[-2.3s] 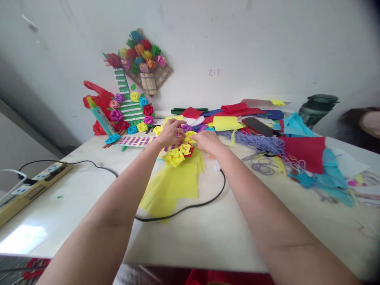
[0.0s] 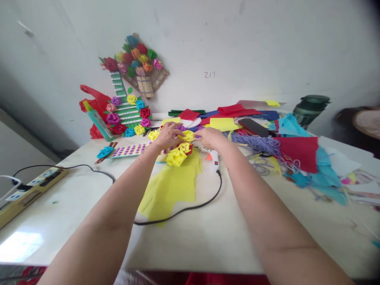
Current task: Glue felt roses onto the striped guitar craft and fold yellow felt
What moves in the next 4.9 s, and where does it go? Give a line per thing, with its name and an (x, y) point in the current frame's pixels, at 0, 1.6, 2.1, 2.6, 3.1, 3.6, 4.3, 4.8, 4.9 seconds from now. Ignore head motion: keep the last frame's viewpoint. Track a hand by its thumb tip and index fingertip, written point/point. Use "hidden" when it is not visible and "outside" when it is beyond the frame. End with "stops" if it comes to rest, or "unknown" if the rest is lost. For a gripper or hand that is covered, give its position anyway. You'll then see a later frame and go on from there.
yellow and purple striped guitar craft with roses: (159, 148) (160, 147) (158, 148) (159, 148) (157, 131) (164, 130) (164, 136) stops
thin wooden stick: hidden (193, 132) (192, 133) (194, 132) (198, 126) (215, 118) (208, 121) (204, 122) (203, 122)
right hand: (198, 139)/(193, 135) (190, 140)/(190, 142) (188, 141)/(189, 142) (188, 139)/(191, 143) (195, 133)/(195, 139) (205, 126)/(209, 133) (202, 131)/(207, 139) (199, 120)/(202, 136) (200, 121)/(203, 135)

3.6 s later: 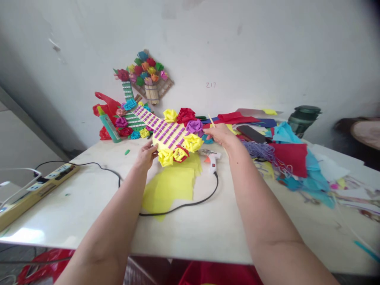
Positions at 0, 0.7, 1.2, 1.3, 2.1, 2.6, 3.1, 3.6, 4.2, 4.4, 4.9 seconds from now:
thin wooden stick: (213, 124) (207, 127) (203, 128) (202, 128) (194, 140) (190, 142) (189, 145) (189, 146) stops
left hand: (160, 146)/(159, 139) (157, 146)/(159, 141) (152, 146)/(153, 141) (152, 145)/(153, 141) (153, 145)/(154, 141) (152, 139)/(151, 135) (174, 147)/(178, 144) stops
right hand: (204, 131)/(207, 137) (201, 135)/(205, 142) (198, 125)/(201, 140) (199, 126)/(202, 139) (195, 143)/(195, 146) (193, 145)/(195, 150) stops

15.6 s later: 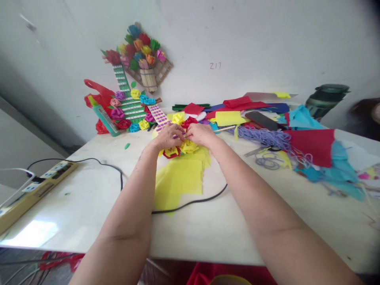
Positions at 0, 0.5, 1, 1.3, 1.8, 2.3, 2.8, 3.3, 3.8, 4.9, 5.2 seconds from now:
thin wooden stick: (215, 131) (217, 129) (223, 124) (224, 124) (221, 126) (223, 128) (223, 129) (222, 129) (220, 129) hidden hidden
right hand: (187, 137)/(187, 136) (189, 137)/(188, 136) (199, 135)/(199, 134) (199, 132)/(198, 134) (199, 134)/(197, 134) (201, 133)/(199, 134) (201, 132)/(198, 133) (200, 134)/(197, 134) (197, 134)/(196, 136) (226, 136)/(228, 135) (226, 140)/(228, 141)

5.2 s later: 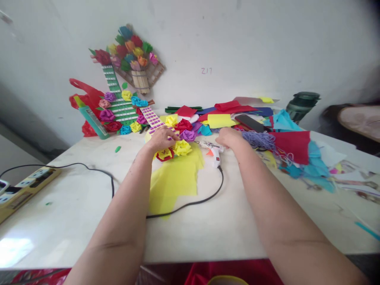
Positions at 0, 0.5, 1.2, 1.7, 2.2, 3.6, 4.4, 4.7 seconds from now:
white hot glue gun: (214, 150) (213, 150) (222, 139) (214, 127) (207, 133) (198, 136) stops
right hand: (218, 142)/(220, 143) (208, 157)/(216, 159) (220, 149)/(220, 148) (209, 140)/(212, 138) (203, 146)/(205, 146) (195, 149)/(199, 145) stops

